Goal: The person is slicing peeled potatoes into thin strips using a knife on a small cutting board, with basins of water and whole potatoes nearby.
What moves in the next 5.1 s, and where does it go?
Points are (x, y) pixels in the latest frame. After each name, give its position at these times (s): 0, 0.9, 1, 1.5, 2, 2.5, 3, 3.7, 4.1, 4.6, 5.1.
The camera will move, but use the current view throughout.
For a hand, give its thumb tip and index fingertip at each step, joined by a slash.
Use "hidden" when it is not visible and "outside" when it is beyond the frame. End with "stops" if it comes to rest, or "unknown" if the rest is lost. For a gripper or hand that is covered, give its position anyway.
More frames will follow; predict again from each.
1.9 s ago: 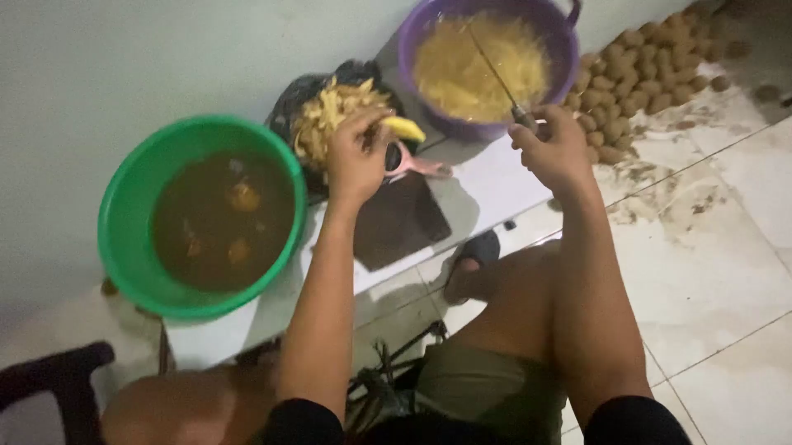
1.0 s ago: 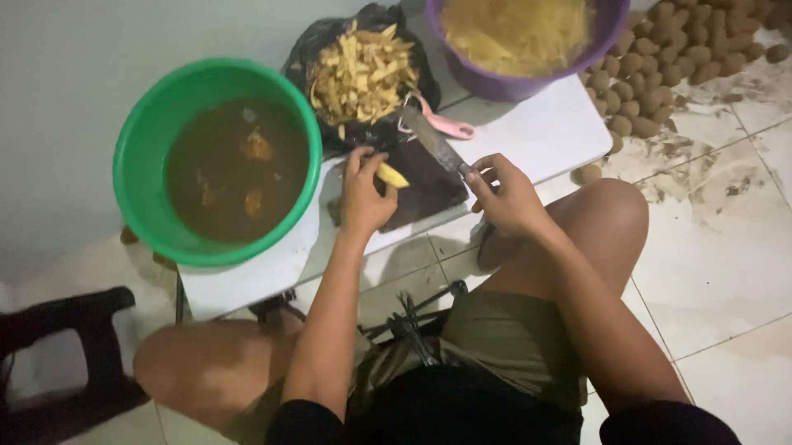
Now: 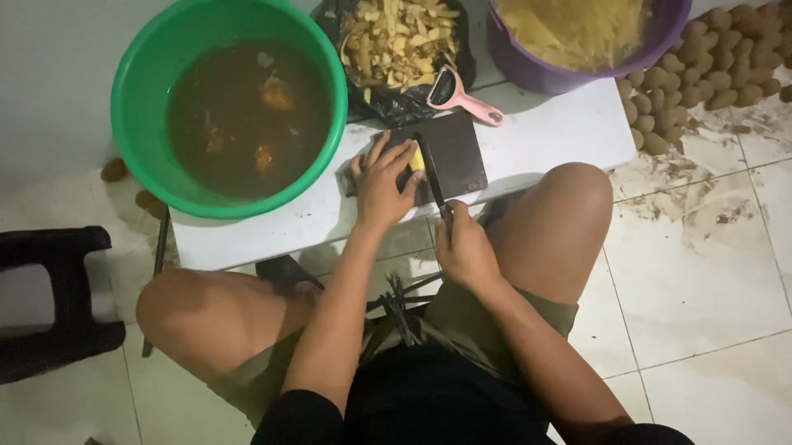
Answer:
kitchen knife: (434, 183) (432, 186) (431, 187) (431, 194) (430, 193) (429, 188) (429, 188) (432, 190) (435, 190) (430, 198) (431, 199)
left hand: (421, 172)/(416, 146) (414, 162)/(413, 162) stops
right hand: (441, 224)/(449, 208) (439, 234)/(444, 211) (438, 233)/(447, 220) (436, 240)/(441, 214) (434, 238)/(439, 210) (430, 233)/(435, 204) (433, 241)/(438, 209) (435, 235)/(440, 221) (441, 241)/(445, 228) (435, 247)/(442, 226) (434, 250)/(440, 223)

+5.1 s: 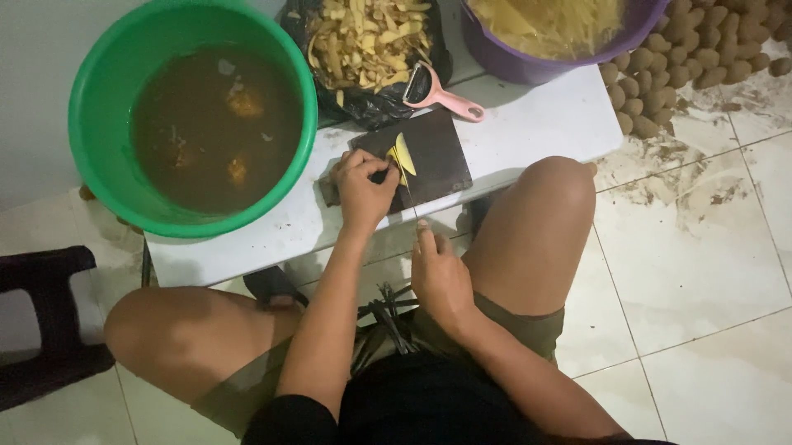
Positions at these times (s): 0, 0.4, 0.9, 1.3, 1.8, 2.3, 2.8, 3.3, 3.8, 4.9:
right hand: (419, 253)/(423, 225) (418, 254)/(421, 225) (414, 245)/(417, 215) (416, 243)/(417, 212) (425, 240)/(427, 223) (417, 245)/(420, 229) (414, 247)/(418, 226) (415, 248)/(415, 217) (411, 244)/(414, 210) (423, 238)/(424, 223)

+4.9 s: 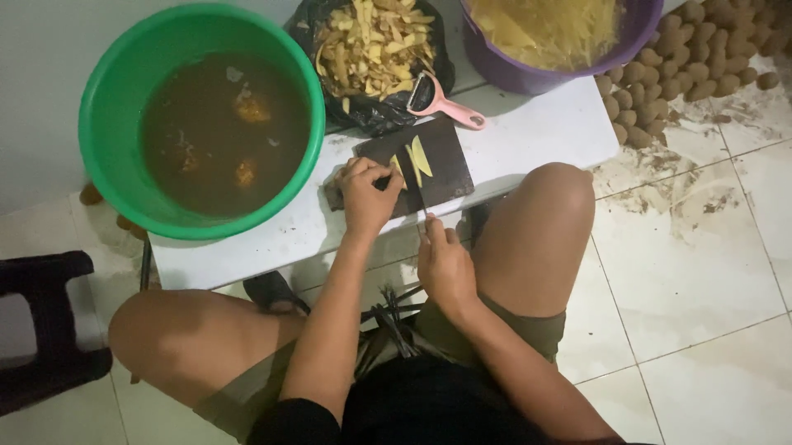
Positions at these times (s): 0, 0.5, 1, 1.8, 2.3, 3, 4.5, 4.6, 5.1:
right hand: (427, 243)/(428, 228) (422, 248)/(422, 232) (419, 251)/(421, 230) (418, 251)/(420, 226) (417, 255)/(421, 224) (417, 247)/(417, 216) (418, 251)/(420, 237) (418, 251)/(420, 234) (415, 251)/(419, 226)

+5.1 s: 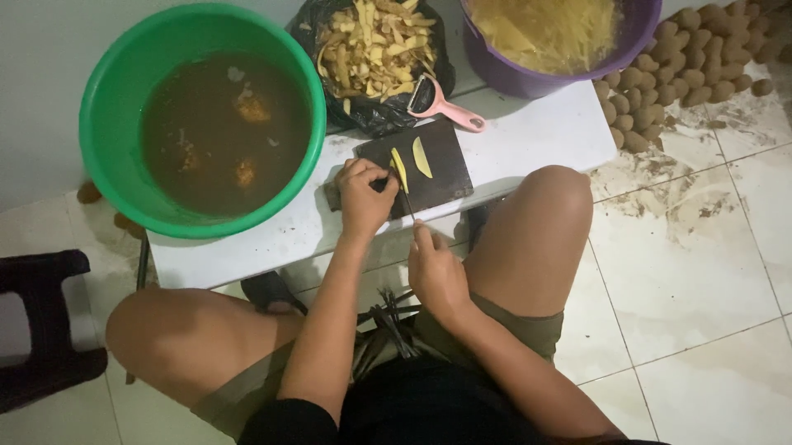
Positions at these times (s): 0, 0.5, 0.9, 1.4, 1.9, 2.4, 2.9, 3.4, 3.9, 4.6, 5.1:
kitchen knife: (408, 204) (408, 199) (413, 205) (431, 193) (419, 194) (416, 203) (427, 200) (431, 200) (414, 200) (414, 217) (410, 214)
left hand: (392, 175)/(388, 176) (391, 175)/(390, 178) (392, 175)/(391, 177) (397, 172)/(396, 164) (386, 171)/(394, 162) (393, 180)/(387, 170) (424, 175)/(412, 160) (438, 172)/(423, 133) (392, 175)/(387, 172) stops
right hand: (415, 251)/(419, 226) (412, 245)/(415, 215) (420, 252)/(423, 236) (435, 236)/(438, 226) (426, 242)/(428, 230) (426, 247)/(424, 233) (435, 242)/(433, 222) (437, 238)/(437, 219) (425, 246)/(424, 230) (419, 264)/(423, 253) (421, 259)/(426, 252)

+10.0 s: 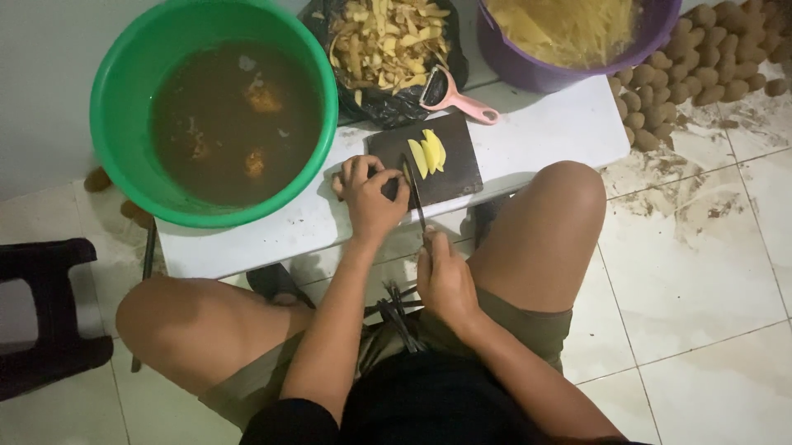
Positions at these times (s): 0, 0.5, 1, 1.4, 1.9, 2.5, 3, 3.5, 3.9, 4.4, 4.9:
kitchen knife: (417, 201) (418, 200) (418, 202) (416, 200) (417, 200) (424, 198) (429, 200) (426, 202) (410, 201) (435, 195) (443, 186)
peeled potato piece: (406, 173) (406, 172) (407, 172) (405, 172) (405, 172) (409, 165) (415, 154) (418, 153) (420, 157) (433, 149) (444, 144)
left hand: (399, 179)/(397, 179) (398, 182)/(394, 178) (398, 181)/(395, 175) (398, 179)/(397, 178) (396, 178)/(398, 180) (399, 178)/(397, 174) (426, 182)/(420, 167) (429, 170)/(416, 156) (378, 149)/(390, 134) (393, 169)/(393, 149) (391, 171)/(393, 153)
right hand: (423, 252)/(426, 240) (426, 253)/(429, 240) (428, 253)/(429, 244) (427, 251)/(427, 235) (425, 246)/(425, 236) (432, 244)/(432, 225) (437, 244)/(434, 224) (435, 248)/(431, 227) (427, 254)/(426, 221) (448, 244)/(450, 210) (454, 241)/(457, 210)

